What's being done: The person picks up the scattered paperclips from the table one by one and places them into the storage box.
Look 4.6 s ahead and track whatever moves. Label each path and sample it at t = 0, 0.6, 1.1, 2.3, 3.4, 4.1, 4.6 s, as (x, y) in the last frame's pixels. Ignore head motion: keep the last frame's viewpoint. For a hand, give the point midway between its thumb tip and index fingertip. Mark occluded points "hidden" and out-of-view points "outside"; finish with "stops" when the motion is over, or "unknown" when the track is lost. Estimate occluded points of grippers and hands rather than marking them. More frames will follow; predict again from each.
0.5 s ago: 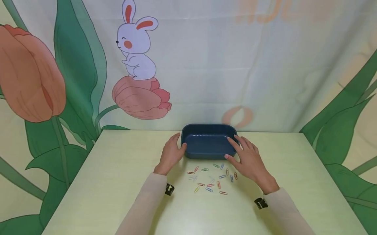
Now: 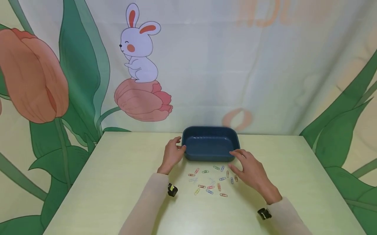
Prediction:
red paperclip: (236, 178) hidden hidden (237, 177) (237, 169) (232, 151) (224, 140)
right hand: (221, 155) (222, 163) (225, 165) (227, 171) (231, 162) (225, 146) (219, 137)

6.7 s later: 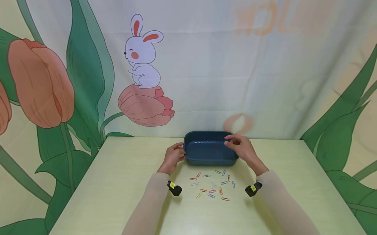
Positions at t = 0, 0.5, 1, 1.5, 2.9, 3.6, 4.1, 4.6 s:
blue paperclip: (233, 185) (233, 185) (233, 185) (233, 185) (233, 185) (234, 182) (232, 171) (228, 158)
right hand: (217, 138) (219, 149) (222, 161) (223, 170) (225, 177) (227, 173) (223, 165) (219, 153)

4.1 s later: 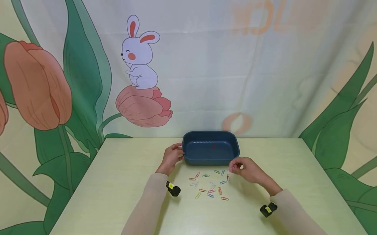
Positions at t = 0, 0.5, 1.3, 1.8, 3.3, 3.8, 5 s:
blue paperclip: (230, 171) (226, 157) (219, 141) (215, 140) (213, 154) stops
right hand: (222, 165) (218, 153) (212, 137) (209, 135) (214, 142) (214, 150) (215, 175)

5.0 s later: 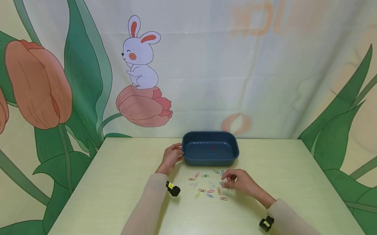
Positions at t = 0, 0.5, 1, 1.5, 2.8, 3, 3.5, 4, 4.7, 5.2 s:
red paperclip: (223, 198) (223, 198) (223, 199) (224, 199) (226, 175) (224, 168) (219, 156) (217, 146) (216, 144) (214, 150)
right hand: (215, 175) (215, 185) (215, 188) (216, 189) (218, 166) (216, 161) (212, 150) (209, 141) (208, 139) (208, 138)

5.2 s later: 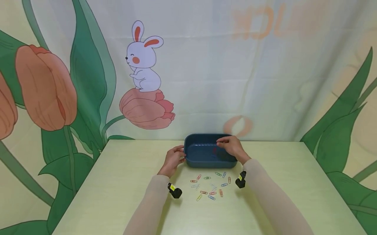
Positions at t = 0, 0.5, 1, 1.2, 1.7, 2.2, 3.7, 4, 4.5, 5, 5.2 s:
blue paperclip: (224, 185) (224, 185) (224, 185) (224, 185) (224, 185) (224, 185) (224, 185) (224, 185) (225, 176) (226, 166) (225, 163)
right hand: (210, 139) (213, 139) (216, 143) (216, 146) (216, 157) (217, 168) (218, 178) (218, 177) (218, 170) (219, 160) (217, 157)

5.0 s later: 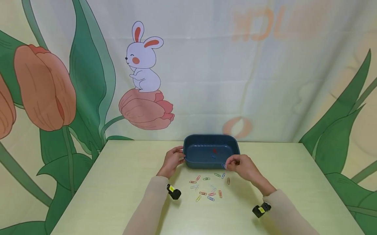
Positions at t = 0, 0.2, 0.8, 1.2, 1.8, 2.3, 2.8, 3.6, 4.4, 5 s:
blue paperclip: (225, 166) (224, 164) (219, 152) (215, 149) (212, 147) hidden hidden hidden hidden hidden
right hand: (218, 161) (217, 158) (212, 148) (209, 145) (206, 142) (205, 141) (208, 141) (211, 150) (219, 166) (221, 172)

